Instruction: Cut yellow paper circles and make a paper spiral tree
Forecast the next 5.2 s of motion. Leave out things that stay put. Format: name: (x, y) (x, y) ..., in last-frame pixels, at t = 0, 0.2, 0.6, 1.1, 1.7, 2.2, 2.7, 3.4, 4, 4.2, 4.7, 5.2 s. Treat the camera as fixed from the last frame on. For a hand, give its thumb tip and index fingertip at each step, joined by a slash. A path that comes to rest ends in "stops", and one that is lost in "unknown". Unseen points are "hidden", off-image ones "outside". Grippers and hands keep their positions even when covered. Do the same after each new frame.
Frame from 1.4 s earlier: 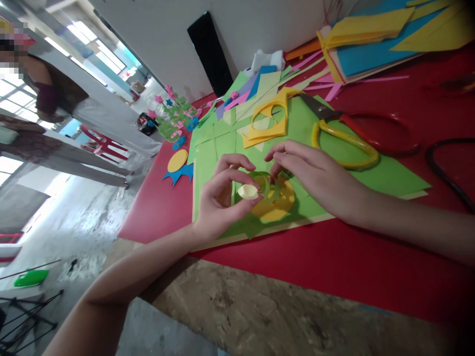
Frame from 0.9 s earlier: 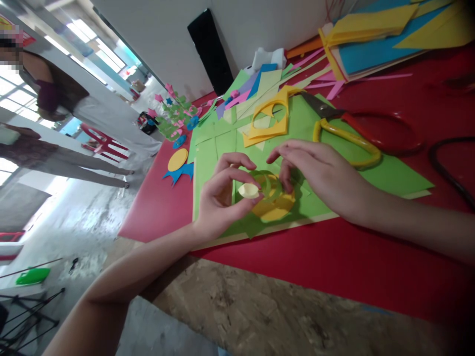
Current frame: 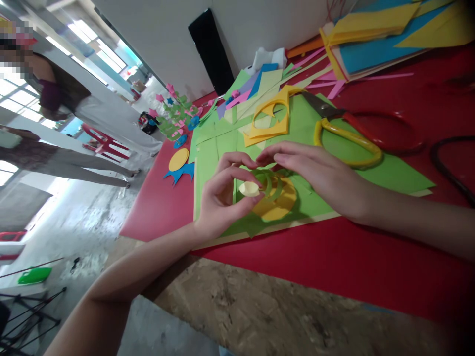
green and yellow paper spiral tree with star: (270, 193) (270, 192) (270, 192) (268, 192) (268, 192) (268, 192) (268, 192) (262, 190) (259, 192) (258, 192) (257, 192) (250, 195)
left hand: (265, 194)/(261, 189) (265, 193)/(261, 188) (267, 194)/(261, 184) (271, 209)/(256, 159) (260, 235)/(242, 148) (205, 177)/(203, 148) (220, 156)/(228, 161) (226, 160)/(238, 168) stops
right hand: (274, 154)/(256, 162) (274, 156)/(257, 163) (272, 155)/(258, 165) (273, 156)/(258, 166) (288, 138)/(273, 132) (289, 144)/(280, 138) (284, 190)/(279, 178) (271, 190)/(268, 180) (273, 190)/(265, 180) (273, 189)/(268, 179) (274, 188)/(279, 182) (276, 191)/(273, 181)

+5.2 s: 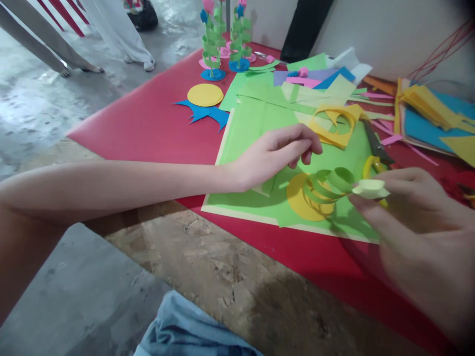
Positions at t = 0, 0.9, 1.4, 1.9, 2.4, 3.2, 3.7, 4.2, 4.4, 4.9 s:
green and yellow paper spiral tree with star: (325, 190) (306, 192) (306, 192) (306, 194) (305, 194) (308, 195) (315, 191) (365, 166) (414, 147) (428, 153)
left hand: (309, 142)/(322, 157) (295, 150)/(305, 135) (285, 205)/(297, 164) (288, 206)/(299, 168) (286, 207)/(299, 166) (286, 207)/(301, 169) (289, 210)/(302, 166) (339, 136)/(373, 156) (348, 134)/(391, 149) (334, 145)/(370, 163)
right hand: (349, 198)/(359, 189) (343, 195)/(334, 199) (324, 189)/(326, 204) (320, 187)/(333, 207) (320, 193)/(324, 204) (330, 197)/(331, 204) (336, 195)/(337, 203) (401, 177)/(402, 188) (399, 179)/(400, 186) (394, 183)/(401, 190)

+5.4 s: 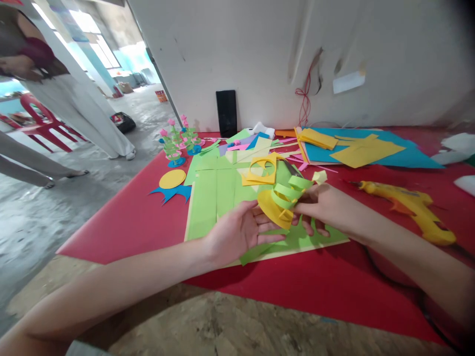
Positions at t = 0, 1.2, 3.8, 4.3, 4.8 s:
green and yellow paper spiral tree with star: (286, 198) (271, 210) (278, 209) (284, 202) (286, 202)
left hand: (259, 203)/(285, 204) (257, 203)/(278, 199) (250, 187)/(281, 190) (257, 193)/(303, 208) (263, 203)/(314, 216)
right hand: (290, 214)/(289, 214) (309, 184)/(305, 176) (319, 217)/(308, 212) (305, 194)/(312, 194) (306, 194)/(321, 200)

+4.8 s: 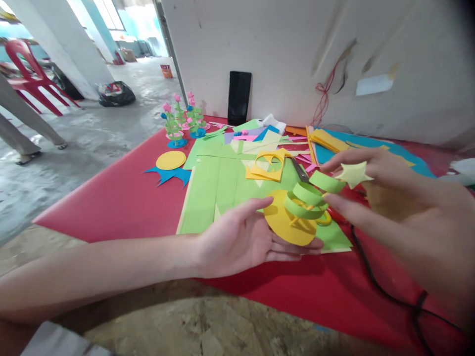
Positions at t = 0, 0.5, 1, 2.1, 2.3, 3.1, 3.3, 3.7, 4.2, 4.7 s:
green and yellow paper spiral tree with star: (305, 203) (310, 193) (304, 196) (303, 202) (300, 200) (291, 206) (237, 174) (157, 140) (131, 143) (137, 147)
left hand: (273, 200)/(330, 222) (273, 195)/(303, 215) (289, 184)/(288, 188) (307, 202)/(298, 191) (303, 202)/(296, 190) (286, 206)/(281, 204) (228, 170)/(224, 167) (140, 130)/(138, 130) (122, 138)/(119, 137) (128, 142)/(127, 142)
right hand: (327, 196)/(346, 206) (332, 180)/(331, 172) (317, 185)/(318, 185) (308, 191)/(308, 189) (309, 193)/(310, 190) (299, 198)/(298, 194) (299, 193)/(298, 191) (242, 206)/(235, 207) (165, 164)/(163, 152) (164, 167)/(164, 154)

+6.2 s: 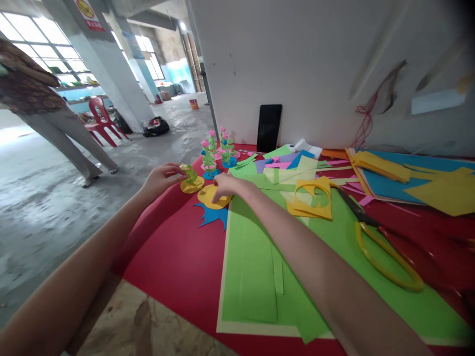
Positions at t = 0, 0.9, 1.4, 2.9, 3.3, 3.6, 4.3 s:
stack of yellow paper circles: (213, 197) (213, 196) (233, 176) (312, 248) (313, 247) (308, 253) (305, 249)
left hand: (188, 176)/(185, 176) (182, 179)/(178, 178) (194, 194)/(194, 199) (288, 246)/(292, 241) (287, 243)/(286, 249) (282, 242)/(279, 254) (241, 205)/(239, 210)
right hand: (211, 192)/(213, 186) (212, 191)/(214, 186) (235, 177)/(233, 171) (313, 246)/(304, 236) (316, 244)/(308, 237) (309, 247)/(305, 242) (310, 240)/(318, 251)

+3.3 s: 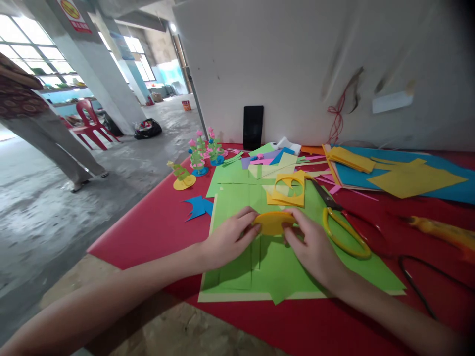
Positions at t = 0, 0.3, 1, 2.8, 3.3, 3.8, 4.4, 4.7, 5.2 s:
stack of yellow paper circles: (273, 222) (268, 227) (269, 226) (212, 169) (213, 178) stops
left hand: (260, 225)/(260, 232) (254, 225)/(252, 234) (222, 197)/(221, 202) (236, 245)/(237, 246) (237, 247)/(237, 249) stops
right hand: (283, 225)/(278, 220) (277, 228)/(275, 225) (280, 223)/(286, 231) (220, 166)/(224, 166) (206, 170)/(212, 171) (206, 175)/(209, 175) (202, 177)/(205, 177) (207, 172)/(211, 173) (199, 171)/(203, 172)

